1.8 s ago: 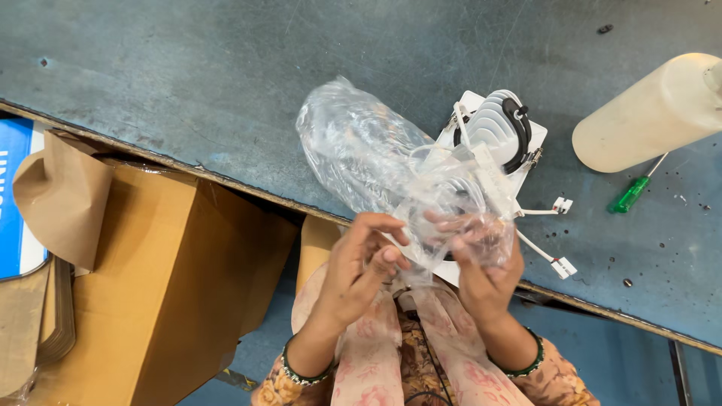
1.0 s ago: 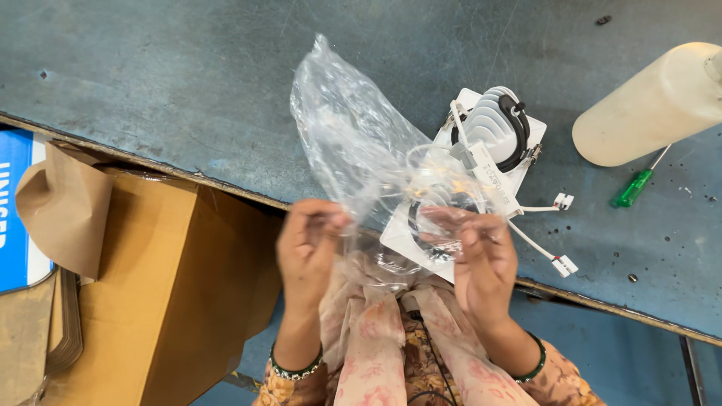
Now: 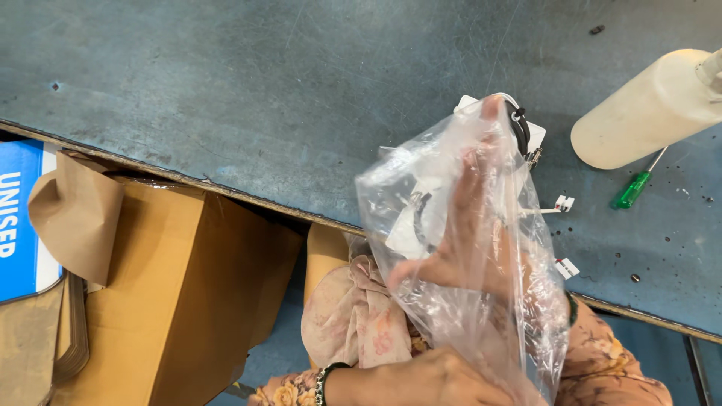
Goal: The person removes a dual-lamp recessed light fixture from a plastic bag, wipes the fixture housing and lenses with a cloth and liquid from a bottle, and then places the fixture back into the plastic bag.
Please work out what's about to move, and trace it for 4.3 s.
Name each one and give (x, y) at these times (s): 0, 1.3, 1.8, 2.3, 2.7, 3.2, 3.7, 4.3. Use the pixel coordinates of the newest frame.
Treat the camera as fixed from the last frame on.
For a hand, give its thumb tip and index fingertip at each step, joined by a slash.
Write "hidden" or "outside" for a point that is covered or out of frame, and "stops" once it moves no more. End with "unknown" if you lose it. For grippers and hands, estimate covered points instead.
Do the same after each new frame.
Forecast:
clear plastic bag: (468, 242) (358, 137) (375, 89) (367, 75) (376, 143) (361, 98) (353, 52) (337, 76)
white dual-lamp light fixture: (468, 183) (468, 183) (469, 184) (487, 216) (491, 218) (505, 227) (508, 236) (484, 199)
left hand: outside (361, 205)/(368, 197) (404, 172)/(401, 155) (344, 105)/(348, 109) (375, 243)/(384, 205) (366, 139)/(379, 140) (364, 117)/(369, 118) (380, 128)/(380, 103)
right hand: (398, 258)/(397, 153) (441, 313)/(410, 296) (466, 276)/(455, 272) (552, 295)/(520, 277) (552, 291)/(529, 274) (566, 291)/(547, 268) (571, 303)/(553, 277) (523, 284)/(486, 282)

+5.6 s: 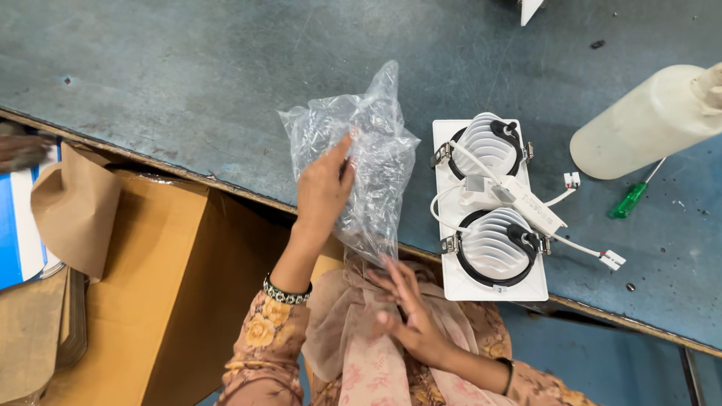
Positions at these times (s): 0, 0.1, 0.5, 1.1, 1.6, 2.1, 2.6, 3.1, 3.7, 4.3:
clear plastic bag: (355, 158) (352, 147) (356, 141) (357, 140) (384, 103) (347, 108) (341, 87) (352, 78) (394, 92) (391, 98)
white dual-lamp light fixture: (491, 206) (491, 206) (491, 206) (500, 214) (511, 259) (472, 235) (431, 218) (427, 211) (420, 190) (410, 172)
left hand: (351, 161)/(349, 134) (344, 147)/(338, 122) (359, 153)/(362, 125) (368, 159)/(378, 134) (408, 123)/(427, 101) (362, 170)/(394, 154) (414, 121)/(431, 117) (413, 160)/(454, 151) (415, 177)/(449, 164) (406, 186)/(423, 174)
right hand: (380, 312)/(390, 254) (391, 324)/(397, 265) (494, 307)/(478, 302) (524, 300)/(527, 271) (576, 367)/(569, 306) (525, 319)/(518, 280) (472, 301)/(470, 271) (462, 289)/(461, 260) (451, 271)/(451, 240) (436, 252)/(438, 232)

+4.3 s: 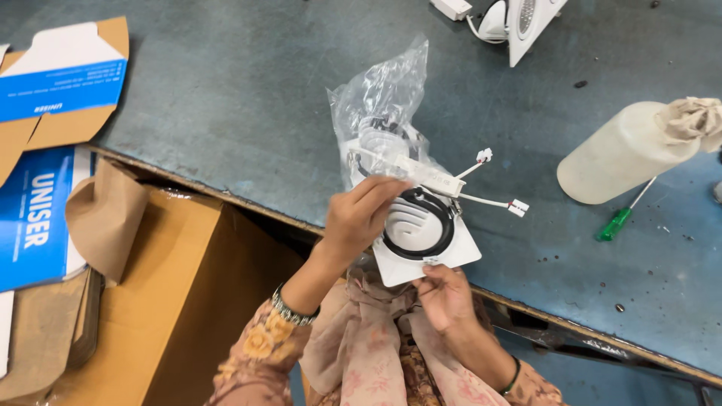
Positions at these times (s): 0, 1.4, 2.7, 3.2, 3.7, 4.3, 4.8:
clear plastic bag: (381, 118) (355, 156) (375, 153) (391, 173) (392, 157) (388, 150) (381, 150)
white dual-lamp light fixture: (406, 192) (370, 173) (370, 176) (383, 183) (380, 173) (375, 163) (373, 162)
left hand: (394, 193)/(406, 180) (359, 268)/(342, 273) (472, 218)/(476, 215) (445, 307)/(456, 296) (381, 252)/(379, 236) (375, 237)/(380, 224) (336, 235)/(335, 215)
right hand: (429, 267)/(432, 248) (383, 241)/(382, 230) (384, 249)/(380, 235) (393, 251)/(386, 238) (394, 236)/(389, 219) (392, 224)/(384, 207) (393, 222)/(388, 202)

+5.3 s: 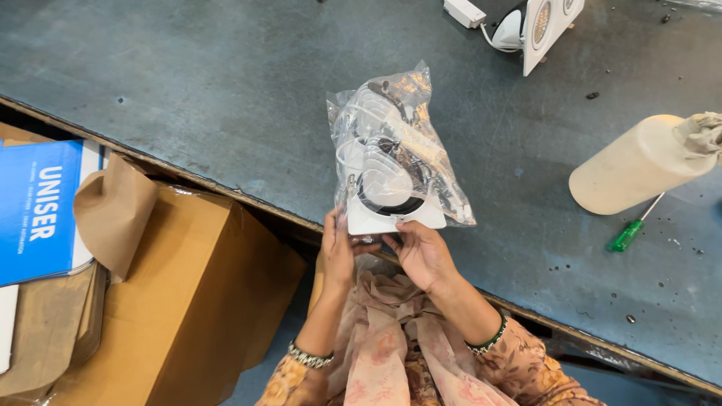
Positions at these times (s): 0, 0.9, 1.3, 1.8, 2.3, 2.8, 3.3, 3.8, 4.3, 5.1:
clear plastic bag: (395, 149) (401, 168) (406, 166) (345, 129) (218, 65) (237, 43) stops
white dual-lamp light fixture: (389, 160) (398, 169) (399, 170) (345, 138) (221, 74) (226, 51) stops
white dual-lamp light fixture: (546, 23) (546, 23) (546, 23) (546, 23) (546, 23) (546, 23) (538, 4) (541, 9) (506, 63) (394, 151)
left hand: (345, 217)/(350, 207) (349, 243)/(321, 210) (408, 225)/(411, 169) (376, 183)/(355, 139) (230, 102)/(179, 65) (417, 141)/(415, 113) (513, 53)/(489, 63) (508, 40)/(490, 53) (454, 112)/(441, 126) (264, 173)/(286, 176)
right hand: (403, 226)/(402, 213) (444, 266)/(433, 265) (458, 264)/(446, 264) (473, 246)/(462, 242) (444, 252)/(437, 250) (465, 254)/(458, 249) (495, 276)/(495, 270) (504, 280)/(505, 274) (531, 261)/(533, 252) outside

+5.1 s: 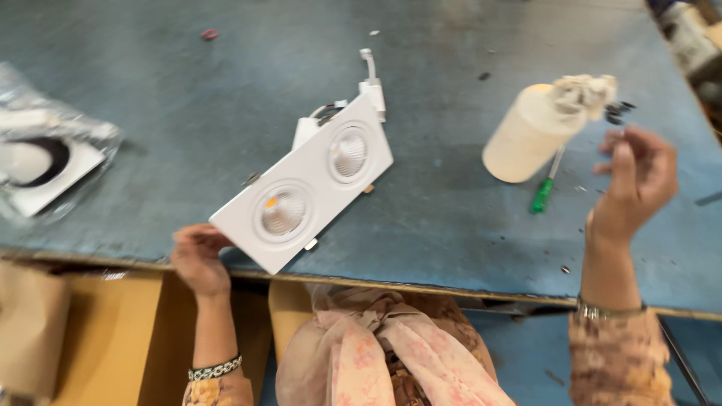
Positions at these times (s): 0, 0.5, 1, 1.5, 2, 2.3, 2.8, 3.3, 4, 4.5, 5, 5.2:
crumpled off-white cloth: (583, 96) (610, 70) (720, 59) (592, 67) (608, 62) (582, 99) (656, 110) (599, 73) (572, 88) (615, 105) (575, 72) (554, 71)
translucent white plastic bottle: (532, 132) (532, 132) (532, 132) (532, 132) (532, 132) (532, 132) (532, 132) (532, 132) (538, 134) (564, 124) (535, 123) (526, 130)
left hand: (181, 239)/(207, 233) (227, 216)/(229, 216) (230, 218)/(235, 220) stops
right hand: (622, 144)/(628, 134) (615, 80)/(630, 67) (706, 83)/outside (624, 79)/(645, 66) (608, 80)/(629, 70) (568, 95)/(578, 92) (636, 76)/(638, 67) (603, 77)/(608, 68) (558, 126)/(592, 93) (596, 124)/(607, 96) (538, 134)/(588, 96) (551, 105)/(571, 88)

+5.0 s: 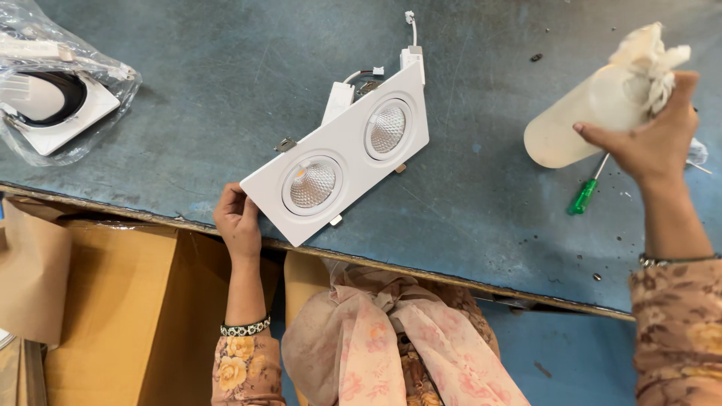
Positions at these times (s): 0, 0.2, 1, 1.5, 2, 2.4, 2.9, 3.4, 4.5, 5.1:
white dual-lamp light fixture: (344, 155) (349, 156) (370, 161) (367, 166) stops
crumpled off-white cloth: (651, 62) (624, 59) (364, 130) (371, 108) (346, 145) (387, 163) (378, 145) (347, 165) (341, 185) (318, 201)
translucent white plastic bottle: (589, 116) (576, 123) stops
left hand: (254, 191)/(253, 189) (251, 189)/(254, 187) (341, 231)/(311, 179) (336, 231)/(312, 181) (338, 231)/(320, 185) (338, 233)/(322, 186) (338, 234)/(321, 186) (317, 241)/(325, 188) (314, 240)/(325, 193) (315, 240)/(318, 193)
right hand: (590, 129)/(657, 91) (610, 98)/(635, 80) (360, 206)/(364, 161) (359, 194)/(369, 139) (351, 219)/(355, 159) (375, 236)/(387, 178) (361, 222)/(373, 164) (355, 217)/(357, 175) (340, 209)/(327, 209) (342, 206)/(334, 205)

